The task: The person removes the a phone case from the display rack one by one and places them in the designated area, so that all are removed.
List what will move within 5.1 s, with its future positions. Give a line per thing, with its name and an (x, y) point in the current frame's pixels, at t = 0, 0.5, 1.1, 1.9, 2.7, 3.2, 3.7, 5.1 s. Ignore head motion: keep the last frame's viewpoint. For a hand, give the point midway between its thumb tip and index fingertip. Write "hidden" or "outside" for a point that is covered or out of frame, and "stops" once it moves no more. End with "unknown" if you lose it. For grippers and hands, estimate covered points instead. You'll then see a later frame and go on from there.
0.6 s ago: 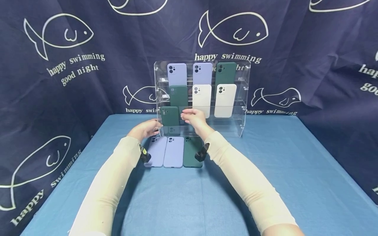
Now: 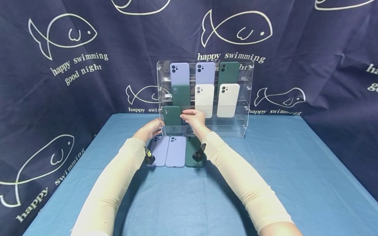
dark green phone case: (173, 120) (172, 121) (174, 119) (180, 109) (189, 118) (198, 129) (206, 139) (213, 151)
right hand: (184, 114) (182, 116) (183, 114) (191, 106) (200, 112) (211, 122) (218, 132) (224, 144)

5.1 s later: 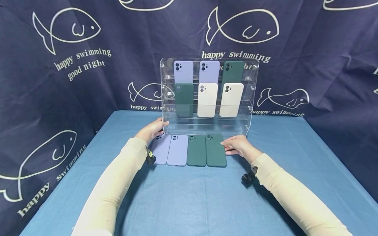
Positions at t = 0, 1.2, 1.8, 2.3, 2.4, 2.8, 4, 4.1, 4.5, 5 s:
right hand: (226, 144) (227, 144) (229, 143) (232, 131) (234, 126) (239, 114) (245, 91) (245, 92) (243, 93) (241, 97)

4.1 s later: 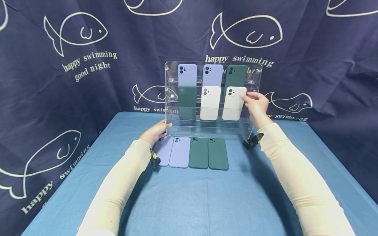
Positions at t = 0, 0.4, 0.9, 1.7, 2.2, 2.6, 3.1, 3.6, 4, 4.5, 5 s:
white phone case: (234, 104) (234, 103) (232, 103) (234, 100) (239, 91) (243, 91) (244, 100) (241, 118) (239, 131) (240, 145) (238, 152)
right hand: (248, 95) (246, 96) (244, 100) (245, 98) (251, 90) (255, 89) (257, 96) (255, 113) (253, 125) (250, 139) (249, 146)

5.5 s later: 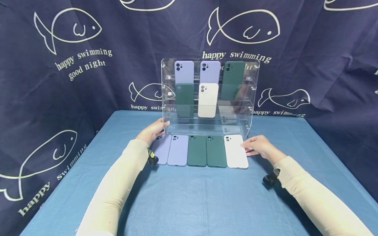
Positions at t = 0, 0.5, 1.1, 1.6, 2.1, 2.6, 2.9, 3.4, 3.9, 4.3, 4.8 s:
right hand: (245, 147) (244, 148) (244, 148) (244, 148) (246, 146) (248, 136) (248, 131) (246, 122) (241, 110) (233, 102) (227, 96)

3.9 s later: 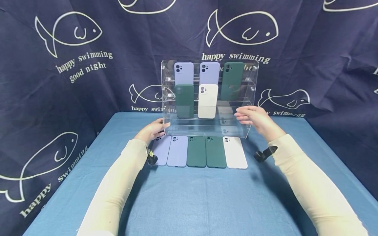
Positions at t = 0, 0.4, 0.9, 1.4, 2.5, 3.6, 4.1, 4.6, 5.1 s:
white phone case: (208, 101) (208, 101) (208, 101) (208, 101) (207, 101) (214, 90) (221, 89) (232, 94) (235, 107)
right hand: (241, 110) (233, 103) (227, 96) (221, 95) (219, 98) (227, 88) (234, 85) (245, 91) (248, 103)

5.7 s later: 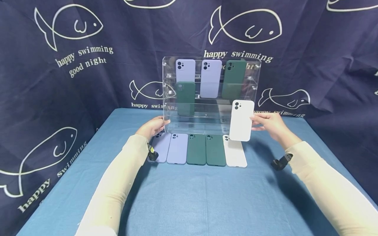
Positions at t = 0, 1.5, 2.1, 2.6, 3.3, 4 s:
white phone case: (242, 120) (255, 149) stops
right hand: (255, 116) (265, 145) (263, 148) (262, 149) (263, 148) (265, 143)

